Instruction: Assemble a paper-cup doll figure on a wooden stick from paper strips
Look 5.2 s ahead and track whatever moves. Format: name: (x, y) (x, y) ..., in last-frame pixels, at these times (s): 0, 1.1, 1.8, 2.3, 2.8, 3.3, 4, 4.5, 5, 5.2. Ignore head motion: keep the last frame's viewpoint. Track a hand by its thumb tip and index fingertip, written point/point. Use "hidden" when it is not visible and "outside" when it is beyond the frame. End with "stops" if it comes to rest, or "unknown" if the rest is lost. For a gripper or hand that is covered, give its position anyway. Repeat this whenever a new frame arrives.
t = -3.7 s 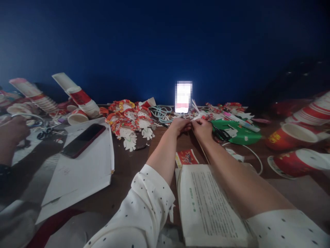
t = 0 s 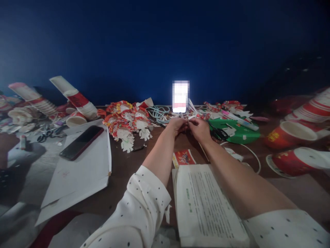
red and white paper-cup figure with cut strips: (195, 113) (194, 115) (196, 112) (198, 112) (194, 112) (195, 112) (198, 113) (194, 112) (188, 116) (189, 115)

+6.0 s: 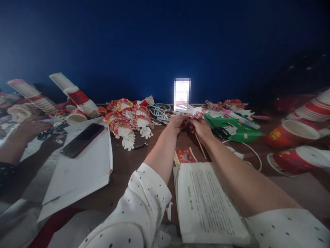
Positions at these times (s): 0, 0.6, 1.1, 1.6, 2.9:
red and white paper-cup figure with cut strips: (196, 112) (197, 110) (198, 109) (195, 108) (207, 111)
left hand: (190, 114)/(188, 116) (190, 114)/(188, 116) (175, 106)/(181, 111) (180, 111)/(180, 110) (186, 114)/(186, 114)

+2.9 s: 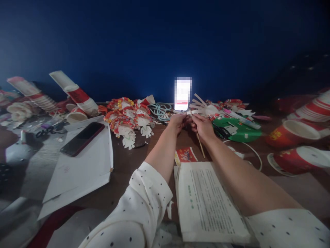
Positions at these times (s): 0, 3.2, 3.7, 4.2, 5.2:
red and white paper-cup figure with cut strips: (208, 111) (192, 113) (196, 111) (204, 109) (195, 111)
left hand: (187, 113)/(187, 113) (191, 119)/(189, 118) (192, 117)/(189, 119) (190, 116)/(189, 119) unknown

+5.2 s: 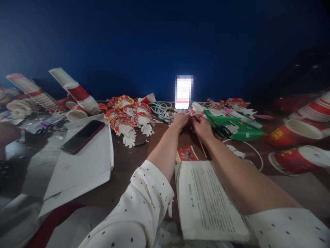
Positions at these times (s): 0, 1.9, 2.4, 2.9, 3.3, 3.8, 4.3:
red and white paper-cup figure with cut strips: (196, 110) (195, 109) (186, 109) (186, 109) (191, 107) (205, 103) (198, 105)
right hand: (191, 118)/(187, 119) (190, 117)/(187, 116) (191, 120)/(186, 117) (193, 117)/(189, 114) stops

